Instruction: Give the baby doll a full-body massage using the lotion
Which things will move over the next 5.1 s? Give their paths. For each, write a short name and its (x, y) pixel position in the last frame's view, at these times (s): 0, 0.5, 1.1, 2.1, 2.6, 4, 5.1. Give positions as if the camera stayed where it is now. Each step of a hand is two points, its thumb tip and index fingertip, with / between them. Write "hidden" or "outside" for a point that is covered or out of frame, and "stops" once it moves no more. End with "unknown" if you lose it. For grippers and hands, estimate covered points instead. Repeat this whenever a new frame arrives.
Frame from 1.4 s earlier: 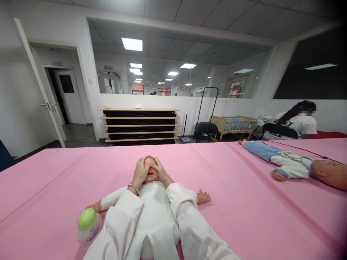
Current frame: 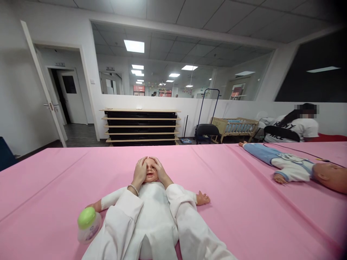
baby doll with white body: (153, 201) (153, 202) (153, 203) (153, 202) (153, 202) (154, 227) (154, 227)
lotion bottle with green cap: (89, 225) (89, 225) (89, 225) (89, 225) (89, 225) (89, 217) (81, 229)
left hand: (145, 162)/(148, 157) (144, 162)/(148, 157) (146, 161)/(147, 157) (147, 163)/(148, 156) (147, 163)/(148, 157) (98, 217)/(85, 206) (140, 255)/(148, 221)
right hand: (152, 163)/(149, 158) (152, 163)/(149, 158) (151, 163)/(149, 158) (151, 163)/(149, 158) (151, 163)/(149, 158) (135, 195)/(120, 203) (133, 216)/(108, 238)

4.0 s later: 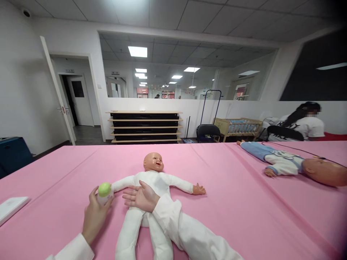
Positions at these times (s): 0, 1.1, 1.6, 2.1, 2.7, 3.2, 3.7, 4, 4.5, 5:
lotion bottle with green cap: (105, 194) (100, 201) stops
left hand: (112, 195)/(102, 187) (145, 214)/(150, 191) (171, 208)/(171, 180) (155, 162)/(152, 155) (150, 166)/(145, 156) stops
right hand: (140, 180)/(128, 186) (139, 190)/(121, 204) (154, 179)/(146, 181) unknown

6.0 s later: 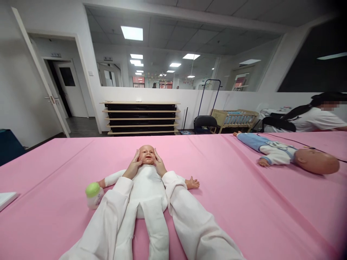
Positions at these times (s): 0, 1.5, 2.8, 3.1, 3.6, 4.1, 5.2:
lotion bottle with green cap: (94, 195) (94, 195) (94, 195) (94, 195) (95, 190) (143, 211) (85, 214)
left hand: (143, 158)/(139, 149) (120, 223)/(128, 203) (123, 224)/(128, 200) (124, 228)/(130, 203) (99, 190)/(90, 182) (130, 215)/(143, 209) outside/(190, 239)
right hand: (153, 155)/(153, 148) (162, 201)/(155, 191) (164, 196)/(157, 187) (164, 195)/(158, 186) (163, 185)/(159, 181) (157, 189)/(137, 192) (151, 218)/(155, 201)

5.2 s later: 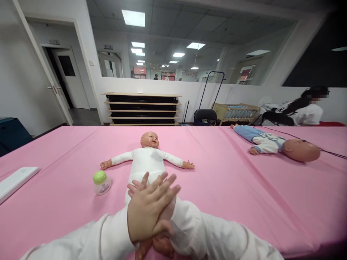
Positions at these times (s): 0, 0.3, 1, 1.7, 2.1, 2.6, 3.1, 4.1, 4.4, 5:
left hand: (180, 245)/(181, 192) (162, 208)/(174, 192) (148, 175)/(155, 175) (155, 170)/(162, 171) (147, 172)/(154, 172) (145, 172)/(151, 170) (144, 169)/(150, 167) (146, 165)/(151, 162) (141, 154)/(144, 149) (135, 154)/(134, 150)
right hand: (152, 184)/(155, 175) (155, 167)/(149, 165) (151, 159)/(143, 161) (143, 157)/(137, 158) (147, 158)/(142, 159) (146, 156)/(143, 157) (146, 155)/(142, 156) (146, 154)/(142, 152) (149, 157)/(148, 148) (159, 157)/(161, 151)

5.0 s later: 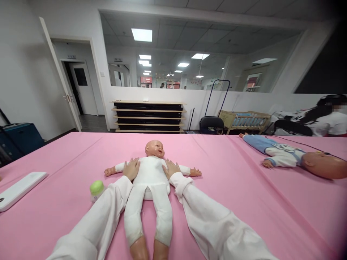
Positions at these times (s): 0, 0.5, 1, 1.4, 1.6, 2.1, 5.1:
left hand: (138, 162)/(138, 158) (137, 206)/(141, 190) (140, 226)/(148, 209) (135, 234)/(145, 215) outside (136, 236)/(148, 229) (135, 174)/(132, 164)
right hand: (163, 166)/(166, 160) (161, 201)/(161, 179) (155, 216)/(149, 204) (160, 232)/(155, 204) (157, 248)/(151, 233) (161, 239)/(149, 226) (177, 168)/(177, 159)

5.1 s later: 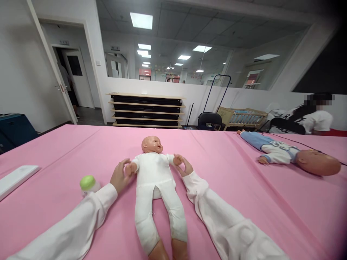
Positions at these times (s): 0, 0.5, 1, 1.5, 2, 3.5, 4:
left hand: (132, 168)/(130, 158) (141, 148)/(138, 144) (128, 178)/(134, 174) (137, 144)/(131, 138) (140, 141)/(135, 134) unknown
right hand: (175, 162)/(175, 154) (166, 148)/(167, 146) (175, 175)/(173, 170) (170, 141)/(173, 139) (170, 141)/(173, 137) (189, 150)/(192, 148) (158, 154)/(153, 148)

